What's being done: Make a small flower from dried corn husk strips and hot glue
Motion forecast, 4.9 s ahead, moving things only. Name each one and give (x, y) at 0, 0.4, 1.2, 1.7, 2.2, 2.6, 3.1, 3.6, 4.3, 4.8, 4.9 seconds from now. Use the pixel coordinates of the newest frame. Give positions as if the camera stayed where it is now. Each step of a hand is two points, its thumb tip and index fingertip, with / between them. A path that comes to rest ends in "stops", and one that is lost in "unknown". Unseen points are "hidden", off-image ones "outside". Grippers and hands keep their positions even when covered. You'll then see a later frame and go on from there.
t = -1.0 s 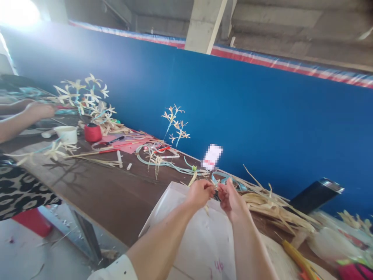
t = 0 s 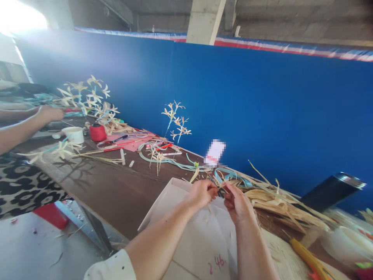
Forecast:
right hand: (227, 182)/(225, 183) (226, 183)/(225, 183) (226, 182)/(226, 179) (219, 188)/(219, 185) (219, 188)/(220, 185) (222, 185)/(224, 179) (225, 183)/(224, 182) stops

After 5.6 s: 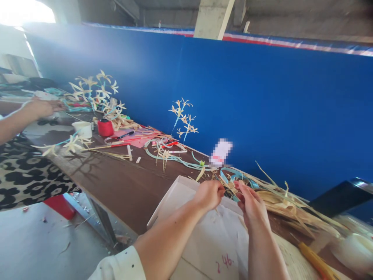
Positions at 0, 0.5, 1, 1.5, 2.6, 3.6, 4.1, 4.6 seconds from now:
small corn husk flower on a thin stem: (230, 186) (230, 186) (224, 183) (223, 180) (234, 187) (232, 186) (234, 186) (235, 184)
left hand: (221, 192)/(224, 196) (223, 198)/(225, 201) (222, 184)/(222, 187) (224, 181)/(222, 184) (224, 186)/(225, 188) (223, 185)/(224, 187) (227, 186)/(226, 189) (233, 183)/(228, 188)
right hand: (239, 181)/(236, 182) (235, 184)/(235, 183) (228, 185)/(226, 180) (228, 186)/(223, 178) (251, 185)/(254, 177) (248, 186)/(254, 173) (248, 185)/(257, 175) (246, 186)/(252, 178)

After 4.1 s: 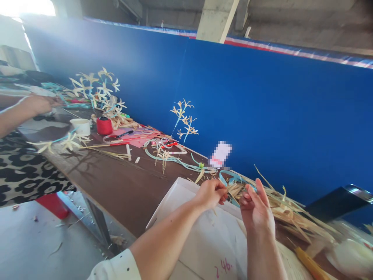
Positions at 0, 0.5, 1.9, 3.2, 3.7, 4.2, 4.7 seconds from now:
left hand: (227, 190)/(226, 193) (234, 187)/(228, 191) (232, 188)/(227, 192) (237, 193)/(229, 197) stops
right hand: (248, 189)/(257, 179) (246, 190)/(251, 182) (241, 187)/(242, 179) (244, 190)/(239, 186) (242, 190)/(240, 187) (240, 188)/(239, 185) (240, 186)/(238, 187)

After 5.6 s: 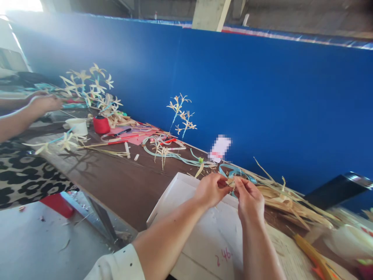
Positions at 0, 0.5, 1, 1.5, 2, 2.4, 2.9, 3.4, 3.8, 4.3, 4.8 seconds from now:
left hand: (233, 188)/(227, 182) (227, 185)/(227, 186) (223, 184)/(224, 187) (225, 185)/(226, 187) (227, 188)/(230, 186) (221, 187)/(222, 190) (231, 178)/(230, 185) (233, 184)/(227, 188) (233, 184)/(226, 187) (234, 186)/(228, 189) (236, 188)/(229, 194)
right hand: (237, 178)/(235, 178) (237, 178)/(237, 178) (235, 178)/(235, 176) (235, 178)/(235, 178) (237, 177)/(237, 177) (243, 177)/(242, 178) (234, 177)/(233, 178) (233, 178)/(232, 178) (239, 177)/(234, 175) (231, 178)/(231, 183) (231, 178)/(232, 185)

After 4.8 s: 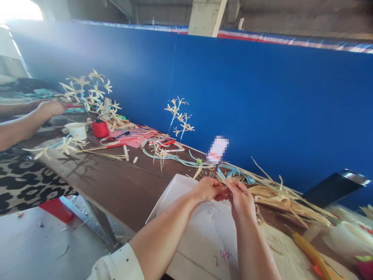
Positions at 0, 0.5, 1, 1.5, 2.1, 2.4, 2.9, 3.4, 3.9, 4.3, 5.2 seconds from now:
left hand: (232, 188)/(227, 194) (228, 184)/(225, 191) (226, 188)/(225, 193) (226, 189)/(226, 193) (225, 187)/(225, 193) (226, 189)/(226, 194) (226, 185)/(226, 191) (228, 189)/(228, 194) (227, 190)/(226, 196) (224, 185)/(224, 191) (222, 179)/(223, 184)
right hand: (227, 178)/(229, 185) (232, 178)/(224, 177) (226, 181)/(226, 184) (227, 181)/(228, 185) (230, 180)/(226, 177) (231, 179)/(226, 180) (240, 177)/(228, 175) (232, 181)/(228, 181) (230, 180)/(228, 182) (240, 177)/(230, 174) (238, 179)/(239, 178)

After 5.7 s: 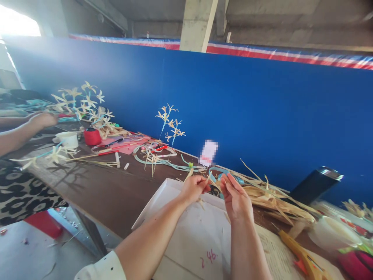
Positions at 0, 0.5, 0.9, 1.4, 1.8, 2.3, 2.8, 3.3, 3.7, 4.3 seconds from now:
left hand: (208, 181)/(210, 185) (208, 182)/(210, 187) (210, 182)/(211, 187) (210, 183)/(212, 187) (211, 184)/(213, 188) (211, 184)/(213, 188) (211, 185)/(214, 191) stops
right hand: (227, 181)/(229, 175) (227, 181)/(230, 178) (228, 182)/(232, 178) (232, 181)/(233, 181) (243, 180)/(238, 186) (237, 182)/(239, 191) (239, 179)/(237, 184) (233, 181)/(234, 180) (228, 180)/(229, 184) (217, 183)/(216, 177)

